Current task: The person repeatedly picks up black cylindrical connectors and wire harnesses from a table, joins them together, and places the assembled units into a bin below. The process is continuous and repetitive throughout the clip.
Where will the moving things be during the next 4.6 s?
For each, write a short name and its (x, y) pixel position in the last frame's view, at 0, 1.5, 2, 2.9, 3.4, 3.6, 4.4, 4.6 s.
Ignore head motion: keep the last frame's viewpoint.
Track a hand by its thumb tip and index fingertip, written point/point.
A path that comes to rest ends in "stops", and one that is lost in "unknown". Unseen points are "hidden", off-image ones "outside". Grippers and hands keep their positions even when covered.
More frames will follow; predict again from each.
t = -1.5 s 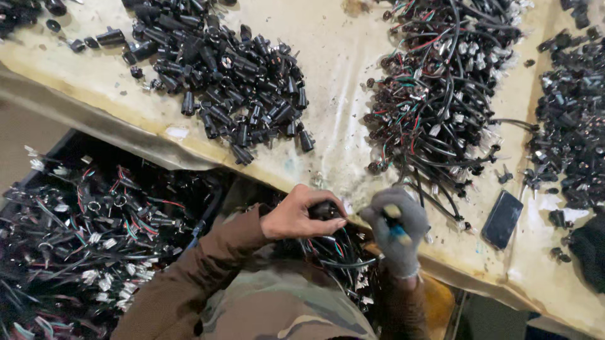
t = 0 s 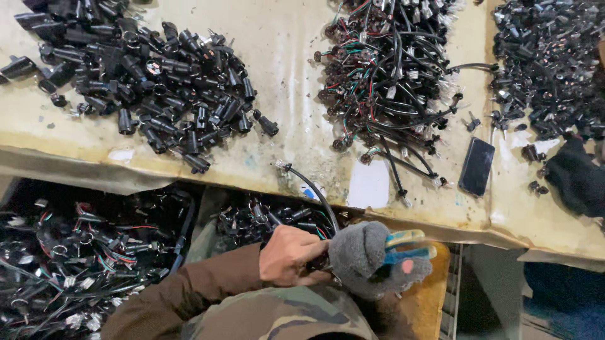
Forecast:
blue-handled pliers: (402, 247) (379, 184) (402, 154) (329, 155) (329, 159) (381, 191) (389, 227) (399, 237)
black cylindrical connector: (320, 262) (297, 214) hidden hidden hidden hidden hidden hidden
black cylindrical connector: (268, 126) (268, 126) (279, 103) (285, 186) (297, 200) (296, 214) (313, 251) (314, 253)
black wire harness: (317, 195) (319, 245) (317, 249) (317, 249) (317, 249) (317, 249) hidden hidden
black wire harness: hidden (416, 153) (401, 133) (382, 158) (381, 159) (362, 160) (296, 196) (299, 196)
left hand: (325, 277)/(334, 247) (273, 241)/(291, 215) (280, 115)/(282, 97) (295, 198)/(298, 191) (308, 214)/(315, 203) (311, 231)/(317, 215) (323, 261)/(325, 238) (323, 268)/(328, 246)
right hand: (418, 266)/(379, 262) (378, 193)/(381, 177) (396, 156)/(403, 145) (326, 164)/(335, 150) (331, 165)/(334, 152) (343, 184)/(357, 182) (407, 243)/(371, 243) (400, 247)/(370, 253)

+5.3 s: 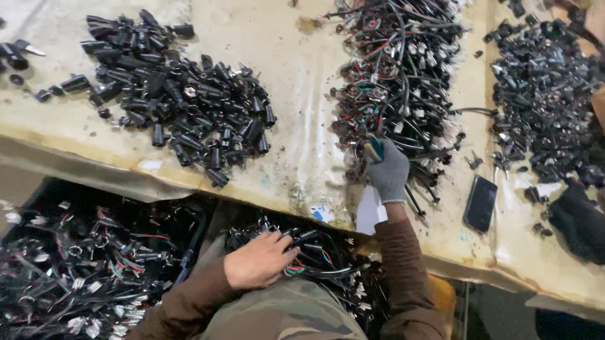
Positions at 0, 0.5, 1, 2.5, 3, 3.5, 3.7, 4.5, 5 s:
blue-handled pliers: (374, 148) (495, 168) (319, 180) (389, 241) (384, 230) (353, 169) (366, 153) (312, 186) (399, 224)
black cylindrical connector: hidden hidden (260, 147) (318, 271) (318, 256) (290, 242) hidden hidden hidden
black cylindrical connector: hidden hidden hidden (259, 152) (259, 152) (259, 152) (259, 152) (284, 186) (297, 230)
black wire harness: (329, 272) (323, 261) hidden hidden hidden hidden hidden hidden hidden
black wire harness: (402, 151) (418, 174) (355, 157) (311, 211) (306, 201) (327, 266) (327, 269) hidden hidden
black wire harness: hidden hidden hidden hidden hidden (391, 152) (318, 167) (341, 151) (375, 140)
left hand: (283, 271)/(301, 250) (276, 187)/(273, 164) (276, 155)/(263, 138) (324, 286)/(328, 262) (321, 266)/(319, 251) (282, 275)/(300, 249) (282, 209)/(283, 182) (282, 187)/(288, 178) (312, 243)/(313, 230)
right hand: (368, 149)/(379, 147) (457, 156)/(439, 156) (321, 193)/(323, 177) (397, 251)/(369, 258) (369, 234)/(360, 238) (358, 161)/(354, 155) (340, 158)/(345, 149) (316, 196)/(316, 181) (344, 207)/(353, 202)

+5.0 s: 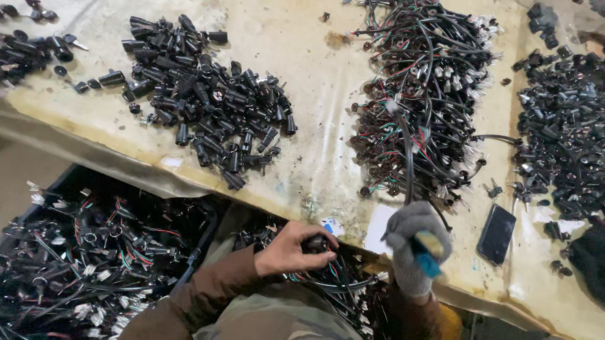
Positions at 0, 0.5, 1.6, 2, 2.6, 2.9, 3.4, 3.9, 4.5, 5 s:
blue-handled pliers: (425, 253) (345, 238) (423, 244) (409, 159) (412, 200) (394, 242) (354, 244) (354, 233) (404, 263) (423, 258)
black cylindrical connector: (316, 245) (317, 243) (335, 272) (310, 239) (310, 239) (310, 239) hidden hidden hidden hidden
black wire harness: (409, 165) (304, 205) (331, 220) (346, 267) (346, 267) (346, 267) hidden hidden hidden hidden
black wire harness: hidden hidden hidden hidden (409, 172) (412, 212) (382, 220) (383, 216) (412, 225) (442, 236)
black wire harness: hidden hidden hidden hidden hidden (404, 157) (336, 174) (343, 181) (356, 177) (410, 144)
left hand: (330, 260)/(331, 246) (325, 256)/(325, 239) (336, 289)/(340, 272) (295, 288)/(316, 273) (295, 292)/(317, 270) (297, 293)/(320, 270) (319, 209)/(320, 208) (327, 221)/(321, 216) (346, 191)/(354, 187) (399, 153)/(408, 141)
right hand: (369, 229)/(378, 224) (330, 234)/(336, 227) (404, 234)/(393, 242) (408, 156)/(419, 157) (396, 190)/(398, 190) (378, 231)/(375, 222) (343, 232)/(347, 228) (343, 222)/(346, 221) (388, 238)/(399, 240) (412, 237)/(425, 239)

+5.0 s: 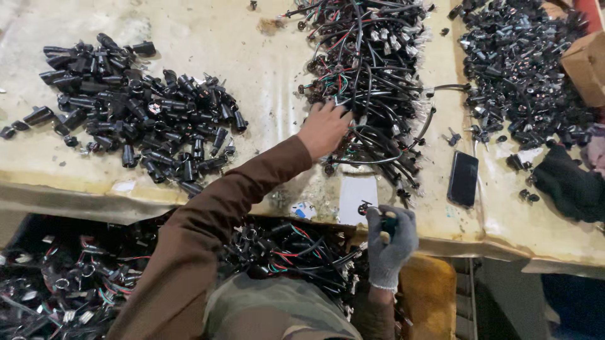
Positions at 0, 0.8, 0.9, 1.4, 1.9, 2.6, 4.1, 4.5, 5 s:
blue-handled pliers: (388, 226) (374, 197) (373, 196) (377, 197) (377, 195) (396, 185) (296, 187) (299, 179) (298, 180)
black cylindrical connector: hidden hidden hidden hidden hidden hidden (255, 125) (239, 115) (235, 116)
black wire harness: (401, 200) (420, 198) (420, 196) (423, 197) (423, 195) (407, 176) (342, 171) (345, 168) (346, 169)
black wire harness: hidden hidden hidden (381, 164) (400, 145) (441, 31) hidden hidden hidden
left hand: (346, 130)/(352, 116) (401, 116)/(416, 100) (398, 143)/(399, 135) (399, 139)/(378, 141) (408, 137)/(399, 139) (440, 42)/(444, 26) (249, 130)/(262, 122) (243, 109)/(235, 104) (253, 125)/(236, 109)
right hand: (373, 208)/(386, 207) (367, 196)/(381, 188) (369, 196)/(382, 188) (367, 196)/(385, 189) (372, 196)/(386, 187) (389, 182)/(398, 179) (304, 192)/(299, 169) stops

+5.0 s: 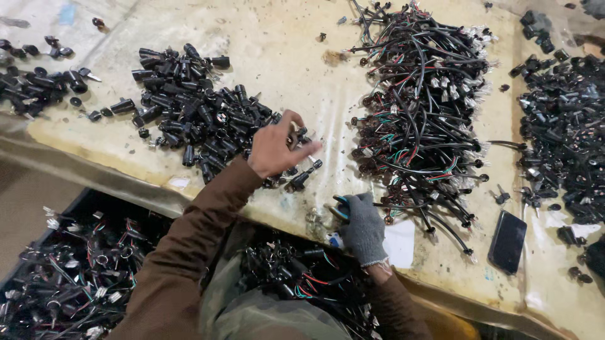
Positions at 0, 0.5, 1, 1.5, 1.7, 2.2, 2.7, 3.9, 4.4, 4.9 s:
blue-handled pliers: (340, 208) (344, 206) (419, 279) (354, 268) (424, 300) (403, 289) (412, 207) (411, 252) (401, 263) (390, 267)
black cylindrical connector: (296, 138) (320, 208) (328, 254) (324, 269) (335, 296) (340, 297) (307, 263) hidden hidden hidden
black wire harness: (389, 206) (391, 205) (412, 206) (352, 219) (357, 243) (358, 237) (349, 299) hidden hidden hidden
black wire harness: hidden hidden hidden hidden hidden hidden (433, 209) (414, 229) stops
left hand: (311, 149)/(298, 131) (323, 226)/(329, 196) (340, 272)/(343, 258) (334, 282)/(334, 264) (340, 309)/(343, 290) (346, 313)/(355, 292) (303, 314)/(326, 302) (375, 227)/(377, 221) (372, 232)/(375, 229) (371, 231)/(375, 229)
right hand: (343, 223)/(345, 201) (345, 219)/(351, 206) (362, 259)/(373, 250) (336, 264)/(344, 259) (410, 310)/(392, 292) (392, 293)/(382, 294) (400, 203)/(411, 197) (390, 232)/(399, 238) (382, 238)/(393, 243) (386, 245)/(390, 244)

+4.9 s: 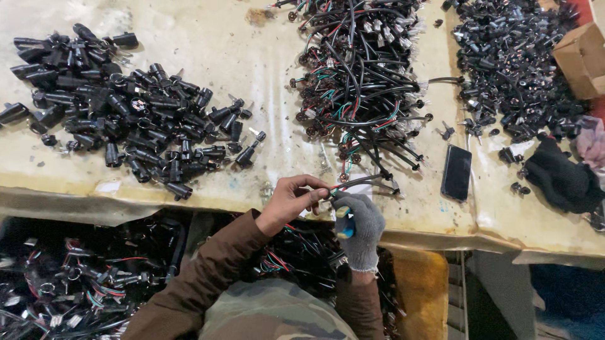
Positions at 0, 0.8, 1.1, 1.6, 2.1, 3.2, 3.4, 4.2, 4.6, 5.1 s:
blue-handled pliers: (345, 222) (434, 248) (296, 188) (291, 187) (297, 184) (302, 230) (373, 249) (406, 225) (314, 186) (311, 188)
black cylindrical connector: (245, 156) (239, 153) (235, 157) (259, 187) (266, 211) (267, 238) (275, 256) (266, 247) hidden hidden
black cylindrical connector: hidden hidden (227, 131) (227, 131) (227, 131) (227, 131) (227, 131) (227, 131) (227, 131) (251, 131)
black wire harness: (364, 184) (397, 203) (331, 167) (331, 165) (329, 166) (301, 183) (311, 207) (318, 213) (306, 266) hidden
black wire harness: (362, 178) (328, 166) (328, 166) (328, 166) (328, 166) (328, 166) (328, 166) (328, 166) (348, 164) (356, 169)
left hand: (323, 192)/(327, 189) (257, 165)/(248, 149) (248, 160)/(237, 145) (272, 194)/(270, 177) (286, 226)/(284, 211) (283, 250)/(276, 236) (291, 264)/(285, 256) (280, 261)/(288, 242) (259, 283)/(282, 258) (260, 142)/(255, 125)
right hand: (339, 202)/(341, 200) (396, 221)/(391, 215) (290, 191)/(296, 181) (292, 199)/(295, 177) (295, 193)/(299, 177) (279, 231)/(288, 221) (353, 257)/(342, 248) (376, 221)/(373, 220) (313, 186)/(311, 173) (311, 196)/(316, 176)

